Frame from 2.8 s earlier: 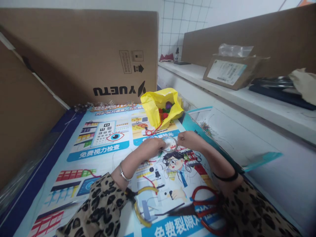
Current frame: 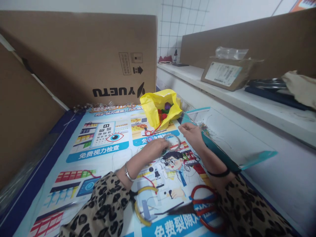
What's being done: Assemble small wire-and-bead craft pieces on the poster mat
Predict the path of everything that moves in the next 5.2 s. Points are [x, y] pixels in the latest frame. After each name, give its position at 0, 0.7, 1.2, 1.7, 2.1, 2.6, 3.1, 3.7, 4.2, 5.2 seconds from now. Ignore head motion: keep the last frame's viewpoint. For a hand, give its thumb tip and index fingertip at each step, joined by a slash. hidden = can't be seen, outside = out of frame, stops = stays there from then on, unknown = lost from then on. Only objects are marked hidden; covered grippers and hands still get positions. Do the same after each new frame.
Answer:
blue cylindrical winding tool with pink tip: [151, 139] [151, 139] [151, 139] [151, 139] [151, 139] [151, 139] [151, 139] [152, 146] [147, 176] [151, 177]
coil of silver wire: [172, 142] [172, 143] [167, 142] [165, 144] [169, 141] stops
single strand of silver wire: hidden hidden hidden hidden hidden [172, 142] [175, 133] [173, 143] [160, 168] [172, 191]
left hand: [163, 149]/[167, 151] [163, 148]/[167, 151] [156, 143]/[162, 144] [154, 153]/[155, 157] [148, 157]/[153, 161] [145, 140]/[147, 141] [152, 144]/[151, 137] [153, 151]/[156, 145] [151, 187]/[150, 173] [153, 183]/[153, 171]
right hand: [179, 127]/[180, 130] [177, 129]/[178, 131] [171, 139]/[173, 141] [172, 146]/[171, 149] [173, 143]/[173, 145] [173, 144]/[174, 146] [174, 132]/[176, 135] [172, 143]/[174, 146] [159, 173]/[161, 179] [158, 174]/[160, 178]

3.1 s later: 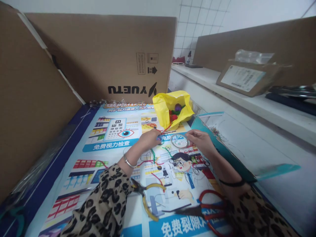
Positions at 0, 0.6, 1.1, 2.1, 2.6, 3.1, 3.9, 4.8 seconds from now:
blue cylindrical winding tool with pink tip: [160, 138] [163, 145] [156, 174] [159, 176] stops
single strand of silver wire: [187, 135] [184, 145] [171, 167] [181, 192] [179, 191] [179, 191] [182, 186] [182, 177]
left hand: [161, 143]/[161, 137] [163, 150]/[166, 145] [160, 185]/[159, 172] [161, 181]/[162, 170] stops
right hand: [186, 134]/[187, 137] [184, 144]/[185, 148] [170, 172]/[171, 178] [168, 173]/[169, 177] [166, 173]/[168, 178] [166, 173]/[168, 177] [167, 172]/[169, 179] [168, 169]/[170, 175]

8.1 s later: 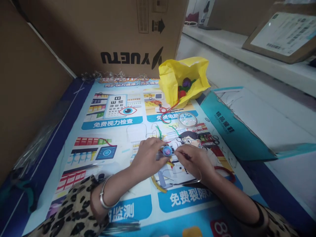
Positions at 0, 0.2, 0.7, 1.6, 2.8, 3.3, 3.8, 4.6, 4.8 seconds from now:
single strand of silver wire: [195, 167] [193, 169] [192, 169] stops

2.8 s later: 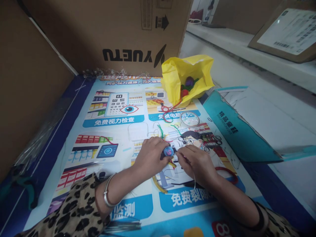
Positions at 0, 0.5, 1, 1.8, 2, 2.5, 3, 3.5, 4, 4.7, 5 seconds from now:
single strand of silver wire: [193, 170] [192, 171] [191, 171] [193, 171] [193, 171] [192, 171] [194, 170] [195, 169] [198, 168] [200, 168] [179, 151]
right hand: [179, 153]/[179, 157] [180, 152]/[180, 157] [179, 153]/[179, 158] [180, 153]/[180, 158] [179, 153]/[180, 158] [179, 153]/[178, 158] [177, 153]/[177, 157] [176, 153]/[176, 157] [176, 153]/[178, 159] [178, 151]/[181, 158] [182, 149]/[188, 158]

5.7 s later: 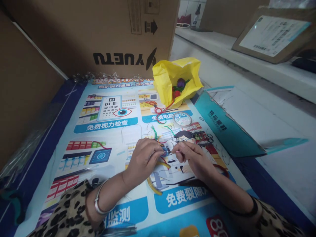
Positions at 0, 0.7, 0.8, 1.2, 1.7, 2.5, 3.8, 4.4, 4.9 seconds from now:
single strand of silver wire: [172, 153] [170, 154] [169, 155] [173, 154] [171, 155] [189, 168] [186, 168] stops
left hand: [161, 152]/[164, 153] [162, 152]/[165, 153] [163, 153]/[165, 154] [162, 152]/[164, 154] [164, 153]/[165, 156] [164, 159]/[165, 147] stops
right hand: [179, 144]/[174, 154] [169, 158]/[168, 155] [168, 159]/[168, 158] [172, 155]/[174, 160] [170, 158]/[170, 161] [174, 154]/[173, 158] stops

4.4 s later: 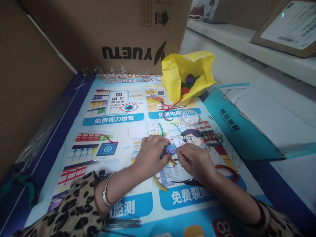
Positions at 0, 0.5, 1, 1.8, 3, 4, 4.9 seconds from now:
single strand of silver wire: [193, 167] [192, 168] [191, 168] [190, 167] [187, 164] [183, 159] [181, 157]

